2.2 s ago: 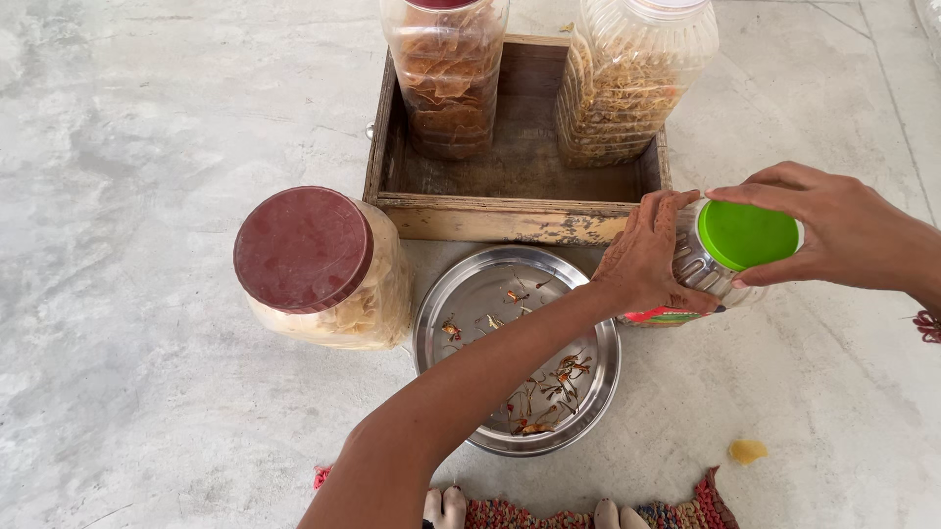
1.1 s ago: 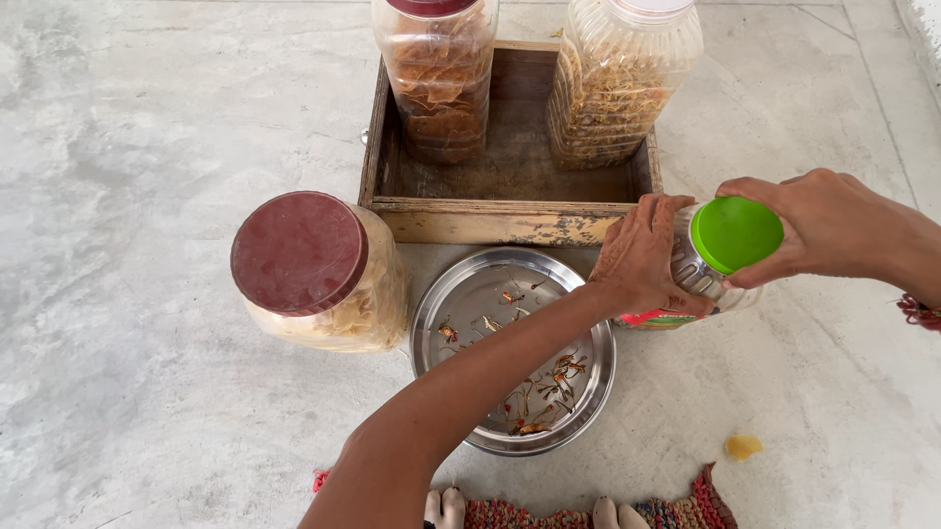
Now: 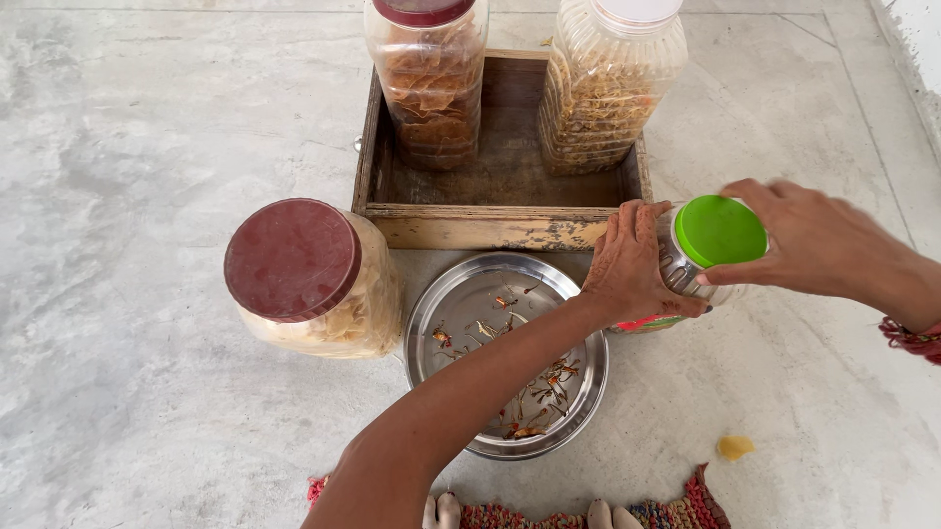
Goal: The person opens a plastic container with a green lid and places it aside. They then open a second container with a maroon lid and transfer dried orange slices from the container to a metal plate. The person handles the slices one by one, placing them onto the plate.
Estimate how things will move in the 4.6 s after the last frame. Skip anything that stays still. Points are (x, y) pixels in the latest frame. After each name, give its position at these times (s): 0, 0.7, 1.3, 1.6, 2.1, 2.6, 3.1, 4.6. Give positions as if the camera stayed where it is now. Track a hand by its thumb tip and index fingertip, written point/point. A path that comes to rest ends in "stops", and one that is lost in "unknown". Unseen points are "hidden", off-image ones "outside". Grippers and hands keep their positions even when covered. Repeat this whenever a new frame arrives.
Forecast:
right hand: (709, 281)/(734, 204) (739, 295)/(684, 207) (705, 289)/(703, 210) (692, 264)/(747, 225) (726, 289)/(687, 212) (697, 280)/(710, 215) (700, 288)/(697, 198) (681, 272)/(715, 205)

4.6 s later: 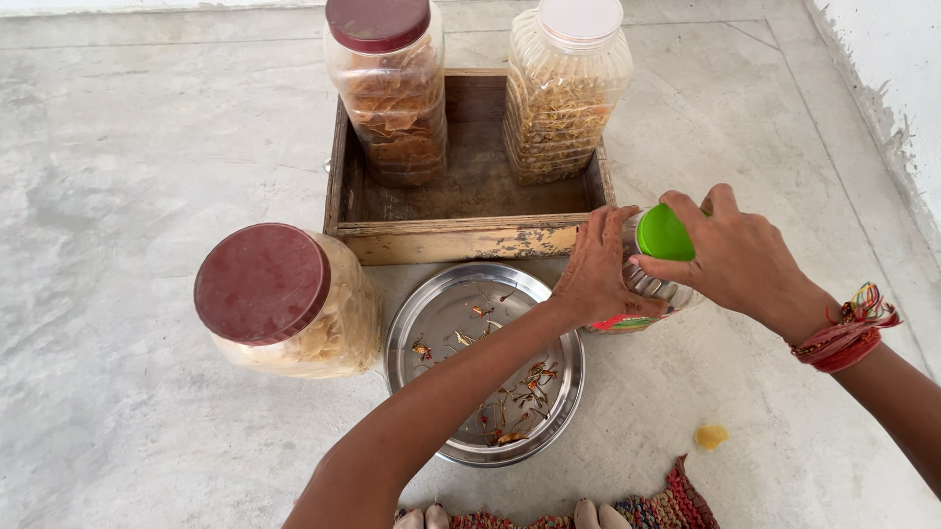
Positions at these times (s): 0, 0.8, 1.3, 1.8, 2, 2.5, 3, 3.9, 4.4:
clear plastic jar with red and green label: (651, 272) (636, 273) (482, 300) (398, 407) (362, 429) (321, 437) (306, 428) (285, 434) (285, 434)
green plastic lid: (673, 234) (679, 219) (490, 266) (371, 398) (325, 422) (276, 443) (266, 434) (240, 441) (240, 441)
left hand: (662, 318)/(633, 206) (514, 344)/(463, 241) (494, 372)/(445, 240) (401, 486)/(356, 343) (365, 504)/(315, 363) (338, 500)/(279, 375) (326, 488)/(262, 372) (261, 336)/(269, 290) (444, 417)/(388, 378)
right hand: (640, 267)/(668, 201) (650, 247)/(693, 181) (522, 332)/(514, 199) (460, 471)/(436, 336) (434, 482)/(416, 345) (387, 482)/(374, 351) (365, 468)/(366, 350) (528, 323)/(527, 303) (574, 346)/(579, 332)

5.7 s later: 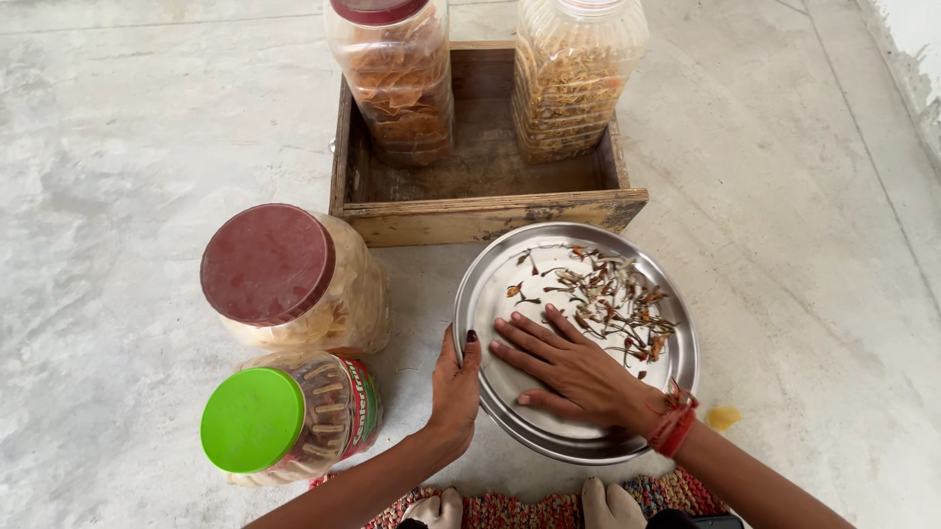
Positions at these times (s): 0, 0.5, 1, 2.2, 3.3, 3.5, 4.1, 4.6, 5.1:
round steel plate: (575, 342) (610, 348) (647, 339) (674, 301) (688, 316) (685, 315) (678, 312) (687, 321) (691, 324)
dried stems and scraps: (613, 301) (661, 297) (735, 293) (740, 263) (746, 242) (758, 250) stops
left hand: (473, 338)/(481, 322) (512, 331)/(516, 312) (553, 310)/(557, 294) (601, 280)/(590, 259) (624, 322)/(593, 272) (621, 323)/(591, 272) (617, 321)/(588, 269) (624, 328)/(593, 274) (625, 330)/(597, 276)
right hand: (522, 398)/(498, 342) (547, 364)/(536, 299) (626, 294)/(633, 250) (727, 326)/(720, 307) (738, 284)/(729, 252) (700, 292)/(675, 270) (751, 290)/(730, 271) (741, 329)/(721, 306) (730, 311)/(699, 280)

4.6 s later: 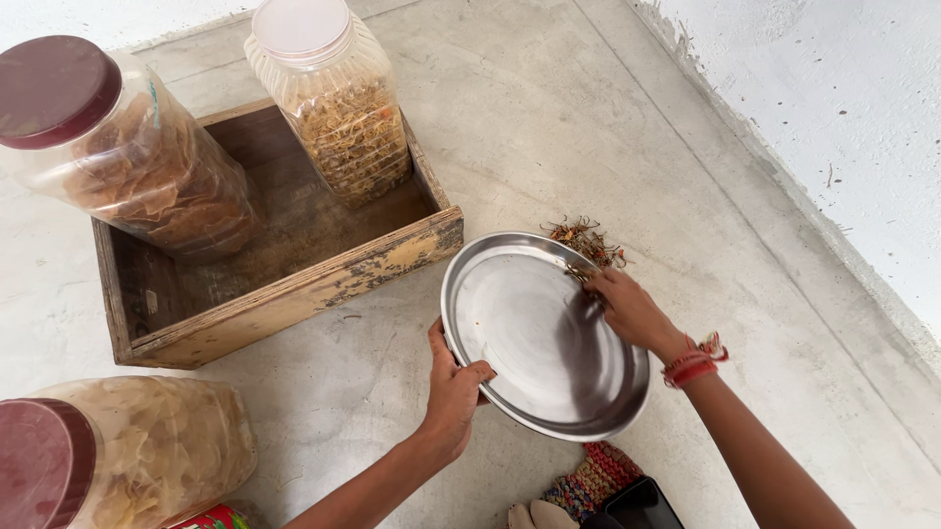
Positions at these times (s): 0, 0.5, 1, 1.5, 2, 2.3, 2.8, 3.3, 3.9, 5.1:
round steel plate: (545, 336) (549, 339) (552, 341) (545, 339) (555, 329) (563, 309) (568, 325) (561, 332) (465, 396) (391, 431)
left hand: (488, 369)/(446, 318) (489, 371)/(450, 319) (492, 373)/(453, 321) (491, 371)/(446, 320) (493, 341)/(444, 293) (478, 311)/(450, 282) (478, 330)/(481, 324) (469, 345)/(466, 334) (373, 416)/(377, 402) (326, 406)/(262, 399)
right hand: (610, 307)/(587, 290) (592, 296)/(557, 276) (586, 274)/(555, 253) (608, 257)/(595, 230) (616, 274)/(621, 268) (632, 274)/(624, 270) (634, 296)/(629, 292) (627, 290)/(627, 286) (560, 342)/(567, 347) (470, 333)/(477, 324)

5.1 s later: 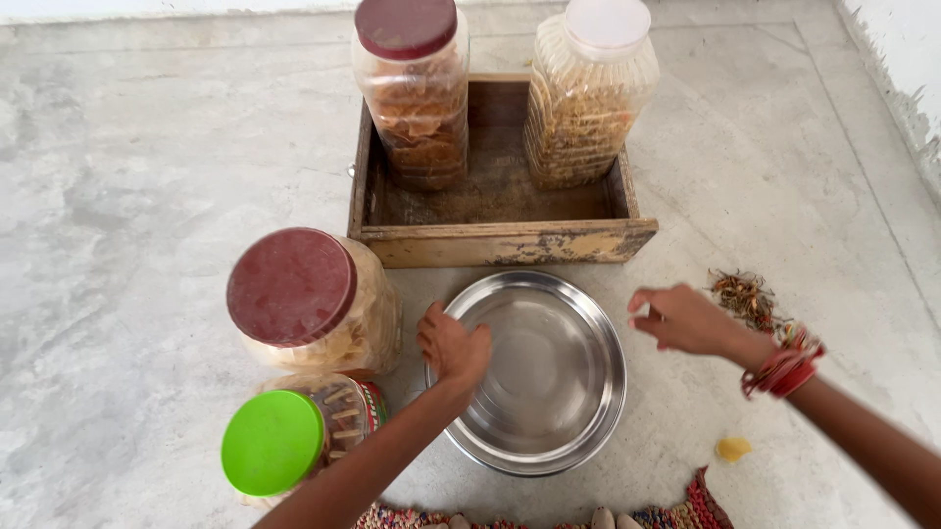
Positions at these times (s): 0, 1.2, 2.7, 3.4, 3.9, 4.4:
tall maroon-lidded jar of orange-brown slices: (415, 94) (425, 96) (457, 104) (524, 163) (679, 223) (741, 263)
left hand: (482, 329)/(433, 304) (393, 74)/(347, 91) (320, 26)/(338, 47) (417, 88)/(432, 142) (635, 184)/(580, 177) (744, 249)/(681, 234)
right hand: (628, 319)/(630, 316) (462, 64)/(480, 57) (536, 1)/(524, 49) (618, 53)/(601, 134) (782, 108)/(798, 182) (822, 202)/(839, 246)

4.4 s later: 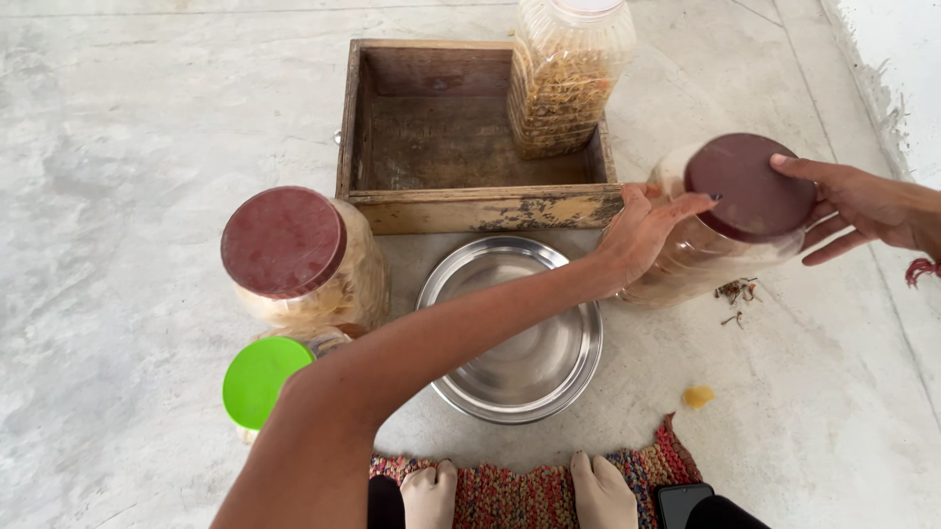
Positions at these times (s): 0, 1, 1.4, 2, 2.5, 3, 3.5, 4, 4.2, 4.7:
tall maroon-lidded jar of orange-brown slices: (709, 223) (694, 230) (688, 233) (685, 232) (685, 229) (688, 226) (696, 234) (688, 235) stops
left hand: (708, 201)/(653, 194) (758, 260)/(734, 129) (715, 267)/(732, 103) (693, 257)/(714, 94) (688, 259)/(702, 97) (690, 249)/(698, 99) (708, 266)/(715, 111) (705, 272)/(709, 113) (703, 272)/(707, 116) (709, 272)/(692, 116)
right hand: (780, 161)/(796, 205) (756, 178)/(773, 181) (713, 219)/(735, 147) (701, 232)/(719, 143) (705, 240)/(705, 150) (699, 249)/(717, 149) (726, 254)/(736, 151) (719, 263)/(725, 150) (724, 268)/(724, 153) (758, 277)/(706, 158)

